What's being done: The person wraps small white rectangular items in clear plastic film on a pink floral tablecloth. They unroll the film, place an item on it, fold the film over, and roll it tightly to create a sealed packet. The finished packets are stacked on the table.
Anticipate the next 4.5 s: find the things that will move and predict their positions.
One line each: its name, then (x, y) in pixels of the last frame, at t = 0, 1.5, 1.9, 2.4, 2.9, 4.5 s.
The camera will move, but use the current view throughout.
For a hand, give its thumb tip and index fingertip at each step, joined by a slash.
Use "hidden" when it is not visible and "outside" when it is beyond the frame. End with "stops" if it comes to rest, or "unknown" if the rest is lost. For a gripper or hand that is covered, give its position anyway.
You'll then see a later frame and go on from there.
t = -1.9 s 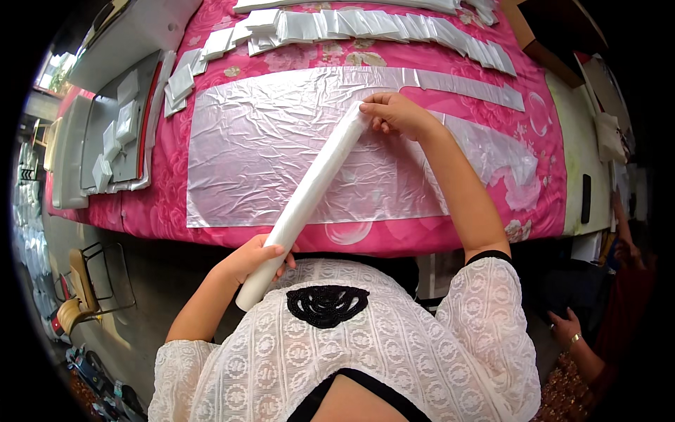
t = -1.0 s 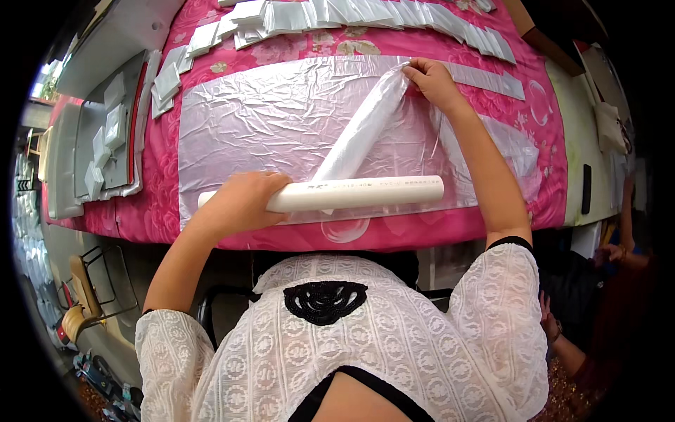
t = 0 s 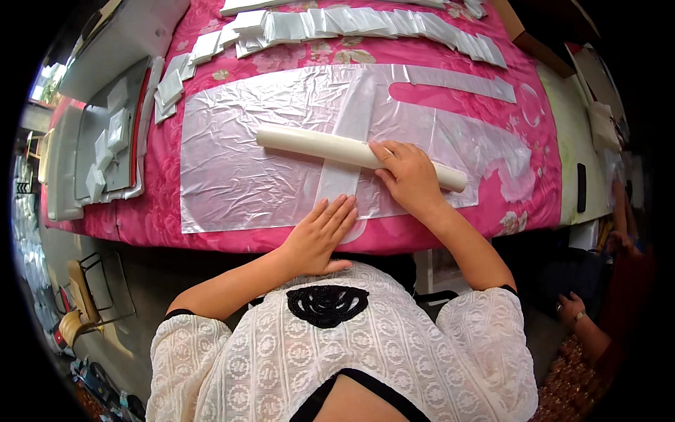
white plastic pipe: (364, 154) (347, 91) stops
translucent white plastic bag: (346, 142) (346, 184) (347, 186) (350, 152) stops
left hand: (353, 265)/(353, 211) (333, 248)/(342, 228) (326, 199)/(336, 171) (354, 203)/(346, 160) (337, 184)/(341, 172) (370, 185)/(343, 128)
right hand: (380, 172)/(373, 145) (363, 206)/(350, 193) (365, 187)/(360, 178) (358, 162)/(364, 169) (372, 156)/(354, 143) (351, 150)/(364, 165)

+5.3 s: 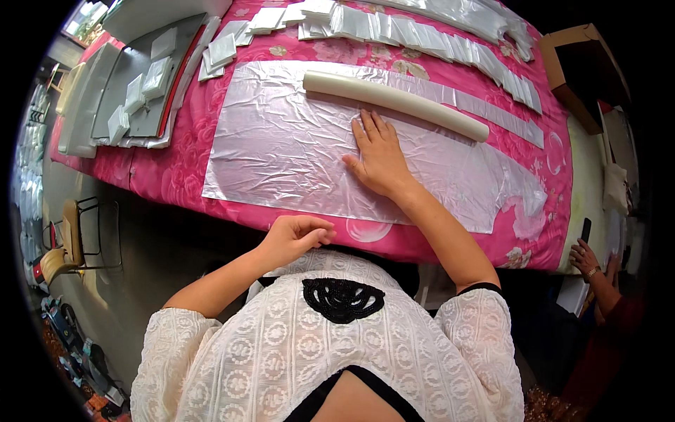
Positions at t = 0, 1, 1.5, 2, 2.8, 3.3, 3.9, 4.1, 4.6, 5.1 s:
white plastic pipe: (401, 99) (401, 99) (408, 104) (414, 150) (421, 183) (411, 181) stops
translucent white plastic bag: hidden (228, 73) (220, 56) stops
translucent white plastic bag: (343, 146) (343, 146) (343, 146) (388, 171) (352, 152) (325, 143) (329, 139) (326, 138) (340, 138) (327, 131)
left hand: (321, 232)/(332, 228) (220, 78)/(212, 64) (328, 117)/(348, 87) (399, 143)/(423, 140) (283, 146)/(285, 150) (224, 120)/(229, 110) (397, 176)/(405, 142) (396, 177)/(404, 142) unknown
right hand: (344, 156)/(355, 122) (317, 179)/(315, 156) (464, 193)/(480, 167) (534, 204)/(536, 204) (405, 250)/(424, 247) (393, 265)/(409, 261) (405, 220)/(420, 231) (424, 117)/(423, 137) (557, 117)/(550, 107) (265, 145)/(283, 100)

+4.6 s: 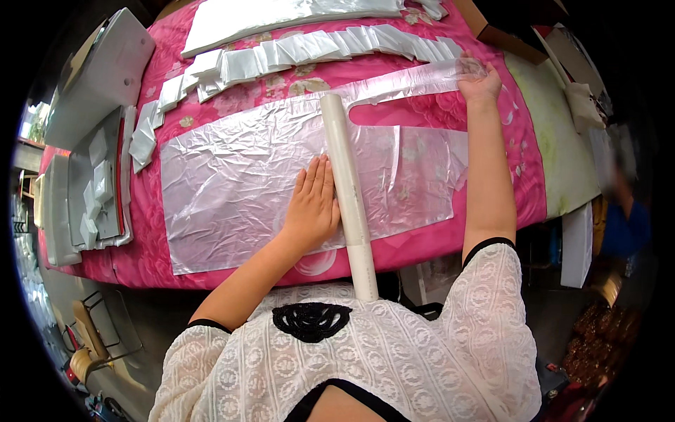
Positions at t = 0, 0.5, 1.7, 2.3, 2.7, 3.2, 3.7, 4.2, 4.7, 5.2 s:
white plastic pipe: (349, 194) (349, 194) (225, 219) (183, 230) (216, 207) (283, 187) (278, 201) (275, 252) (284, 250) (280, 217)
translucent white plastic bag: (272, 177) (263, 172) (219, 189) (186, 185) (224, 148) (298, 130) (291, 157) (293, 215) (343, 168) (312, 180)
right hand: (485, 61)/(473, 53) (200, 218)/(202, 169) (217, 272)/(204, 255) (161, 222)/(176, 170) (177, 189)/(191, 170) (266, 146)/(277, 136) (257, 188)/(272, 173) (330, 140)/(332, 145) (394, 103)/(395, 106) (334, 107)/(335, 108)

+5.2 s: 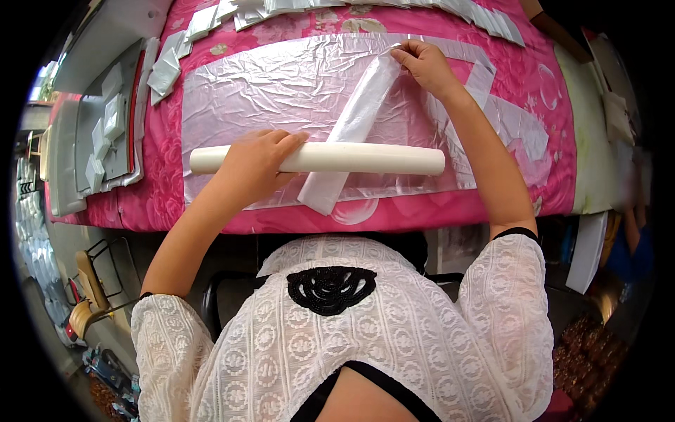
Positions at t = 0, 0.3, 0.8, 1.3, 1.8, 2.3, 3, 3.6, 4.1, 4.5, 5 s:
white plastic pipe: (317, 157) (340, 118) (383, 102) (348, 166) (343, 61) stops
translucent white plastic bag: (355, 124) (355, 106) (351, 130) (351, 134) (350, 150) (351, 171) (355, 124) (355, 130) (357, 134) (359, 132) (364, 132)
left hand: (293, 179)/(300, 136) (343, 224)/(351, 171) (354, 247)/(359, 191) (354, 224)/(370, 196) (333, 233)/(351, 217) (331, 213)/(349, 174) (358, 181)/(354, 137) (353, 171)/(346, 162) (341, 154)/(327, 122) (349, 144)/(341, 103) (384, 173)/(355, 108)
right hand: (391, 52)/(391, 54) (380, 52)/(381, 53) (408, 127)/(403, 98) (384, 173)/(365, 150) (373, 123)/(348, 105) (372, 180)/(364, 167) (369, 141)/(379, 117) (378, 143)/(364, 136) (370, 139)/(375, 148) (365, 129)/(377, 149) (391, 148)/(405, 142)

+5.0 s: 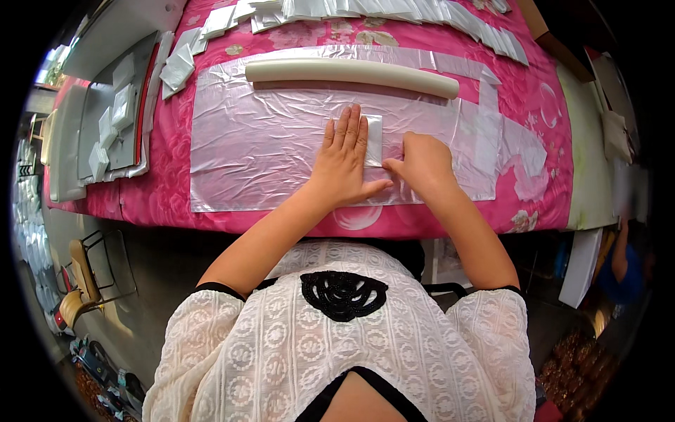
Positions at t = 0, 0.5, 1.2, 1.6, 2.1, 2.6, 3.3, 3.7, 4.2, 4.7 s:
white plastic pipe: (354, 71) (354, 71) (354, 71) (359, 72) (362, 134) (377, 138) (378, 134) (381, 134) (389, 134) (404, 144)
translucent white plastic bag: (370, 141) (343, 161) (217, 132) (178, 77) stops
translucent white plastic bag: (314, 129) (314, 129) (314, 129) (314, 129) (400, 130) (407, 124) (391, 135) (401, 129) (416, 126) (404, 137)
left hand: (387, 182)/(363, 118) (278, 237)/(291, 243) (207, 136)/(202, 127) (237, 90)/(230, 60) (386, 173)/(381, 139) (399, 187)/(395, 150) (400, 187)/(395, 154) (398, 183)/(394, 151) (404, 189)/(403, 158) (406, 187)/(411, 153)
right hand: (395, 159)/(408, 153) (289, 185)/(294, 150) (286, 179)/(281, 163) (389, 91)/(392, 63) (469, 94)/(487, 96) (517, 77)/(508, 84) (556, 110)/(563, 105) (493, 81)/(493, 75) (482, 126)/(488, 106) (549, 192)/(563, 187)

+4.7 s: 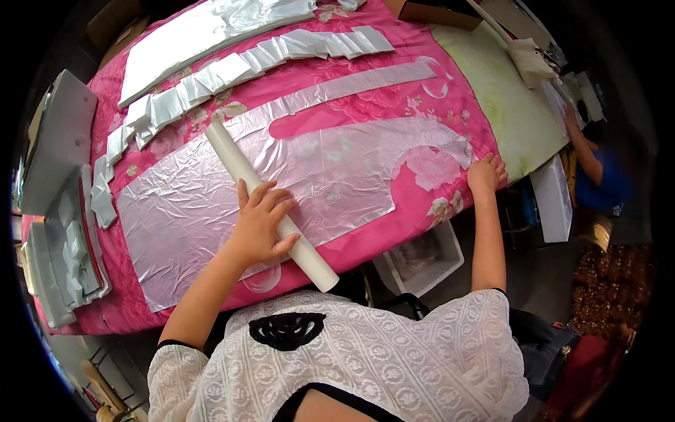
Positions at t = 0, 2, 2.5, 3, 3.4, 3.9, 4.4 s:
white plastic pipe: (267, 207) (292, 213) (280, 214) (282, 218) (282, 218) (281, 222) (191, 272)
translucent white plastic bag: (297, 183) (213, 218) (210, 213) (213, 210) (183, 224) (193, 225) (195, 235)
left hand: (297, 237)/(290, 204) (272, 226)/(261, 191) (284, 227)/(268, 189) (287, 227)/(272, 191) (217, 214)/(206, 174) (137, 282)/(132, 277) (137, 293)/(127, 281)
right hand: (470, 158)/(483, 144) (313, 286)/(335, 273) (261, 140)/(277, 149) (433, 43)/(416, 35) (210, 216)/(179, 160) (296, 238)/(274, 204) (201, 329)/(187, 315)

